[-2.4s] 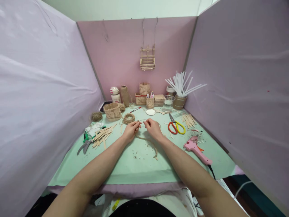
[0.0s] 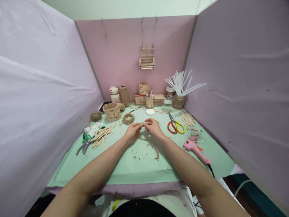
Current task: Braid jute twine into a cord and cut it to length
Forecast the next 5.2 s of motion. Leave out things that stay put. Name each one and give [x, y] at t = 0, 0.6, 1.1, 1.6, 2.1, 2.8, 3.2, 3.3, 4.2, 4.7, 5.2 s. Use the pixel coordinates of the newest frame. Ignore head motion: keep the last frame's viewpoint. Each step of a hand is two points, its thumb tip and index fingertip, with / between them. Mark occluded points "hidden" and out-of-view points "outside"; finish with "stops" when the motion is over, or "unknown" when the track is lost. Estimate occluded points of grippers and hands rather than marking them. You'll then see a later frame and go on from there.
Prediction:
right hand: [145, 124]/[146, 121] [144, 123]/[143, 125] [143, 124]/[143, 125] [141, 123]/[142, 124] [146, 121]/[146, 123] [145, 118]/[146, 121] [144, 120]/[144, 124] [143, 121]/[145, 124] [149, 117]/[149, 123] [144, 124]/[141, 125] [142, 123]/[143, 123]

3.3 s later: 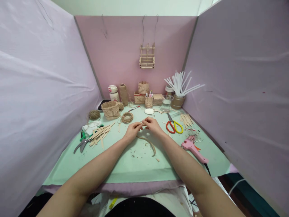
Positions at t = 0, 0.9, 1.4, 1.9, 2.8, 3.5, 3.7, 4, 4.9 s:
right hand: [142, 120]/[144, 123] [148, 117]/[148, 122] [143, 124]/[140, 124] stops

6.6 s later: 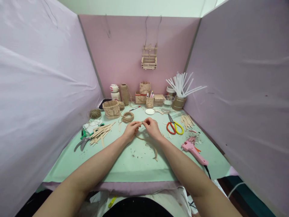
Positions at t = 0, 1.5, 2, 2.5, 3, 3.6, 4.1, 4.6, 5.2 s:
left hand: [142, 123]/[141, 124] [141, 123]/[140, 124] [142, 124]/[141, 124] [140, 123]/[140, 124] [142, 124]/[142, 125] [144, 127]/[143, 130] [142, 125]/[143, 126] [142, 125]/[142, 128] [143, 127]/[142, 130]

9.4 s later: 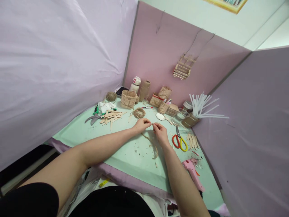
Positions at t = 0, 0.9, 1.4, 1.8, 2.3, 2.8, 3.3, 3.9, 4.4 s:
braided jute twine cord: [148, 138] [147, 138] [149, 142] [148, 141] [149, 141] [148, 140] [147, 138] [139, 129] [146, 106]
left hand: [151, 124]/[151, 125] [152, 124]/[152, 125] [152, 124]/[151, 125] [154, 124]/[152, 125] [154, 129]/[152, 130] [155, 125]/[154, 128] [153, 122]/[154, 124] [153, 119]/[151, 122] [133, 107]/[130, 108]
right hand: [153, 124]/[152, 125] [154, 124]/[153, 125] [153, 125]/[153, 126] [153, 123]/[154, 125] [157, 122]/[157, 125] [160, 122]/[159, 124] [157, 122]/[157, 119] [158, 117]/[157, 118] [163, 106]/[163, 108]

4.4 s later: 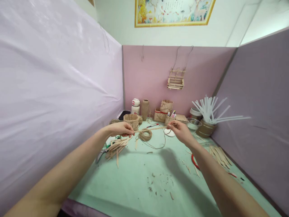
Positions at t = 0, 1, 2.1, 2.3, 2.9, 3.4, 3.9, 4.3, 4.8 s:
braided jute twine cord: [149, 129] [134, 114] [131, 122] [131, 121] [132, 123] [131, 125] [130, 122] [144, 108] [153, 143]
right hand: [168, 125]/[168, 127] [150, 114]/[149, 115] [142, 124]/[141, 125] [143, 120]/[143, 121] [144, 122]/[144, 122] [140, 125]/[139, 124] [142, 122]/[141, 122] [149, 116]/[149, 117] [167, 131]/[168, 132]

